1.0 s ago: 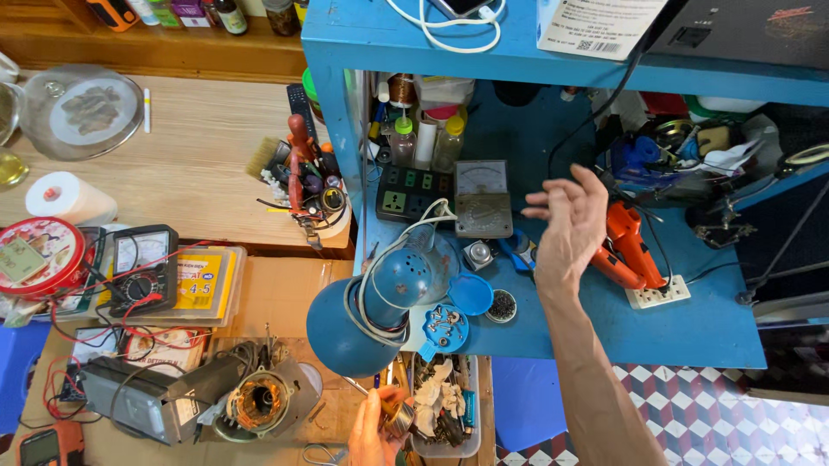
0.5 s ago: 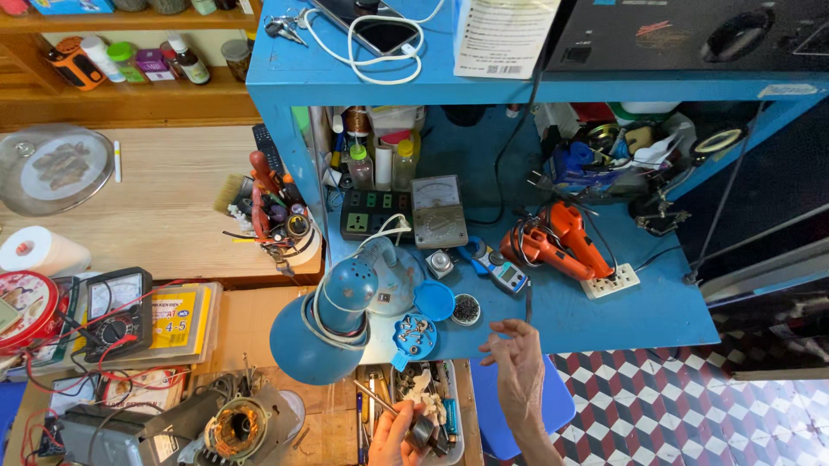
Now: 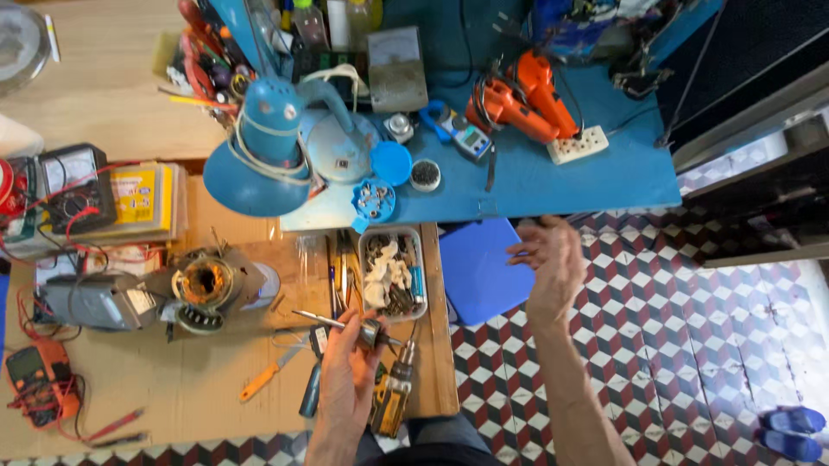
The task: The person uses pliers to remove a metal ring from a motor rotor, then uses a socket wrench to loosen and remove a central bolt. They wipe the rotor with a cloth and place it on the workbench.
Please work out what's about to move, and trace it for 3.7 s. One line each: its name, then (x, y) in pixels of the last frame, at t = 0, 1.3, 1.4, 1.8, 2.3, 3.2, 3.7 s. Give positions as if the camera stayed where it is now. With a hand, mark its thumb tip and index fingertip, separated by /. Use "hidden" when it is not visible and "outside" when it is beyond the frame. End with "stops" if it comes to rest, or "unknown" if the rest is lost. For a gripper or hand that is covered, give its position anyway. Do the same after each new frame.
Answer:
metal motor rotor with shaft: (368, 333) (476, 242) (471, 237) (476, 199) (473, 210) (470, 219) (451, 231)
left hand: (350, 325)/(355, 315) (466, 241)/(453, 231) (463, 235)/(450, 226) (467, 196)/(453, 188) (460, 207)/(446, 206) (461, 204)/(449, 207) (445, 208)/(432, 210)
right hand: (561, 231)/(544, 218) (529, 220)/(523, 211) (534, 197)/(526, 192) (506, 87)/(491, 77) outside outside outside

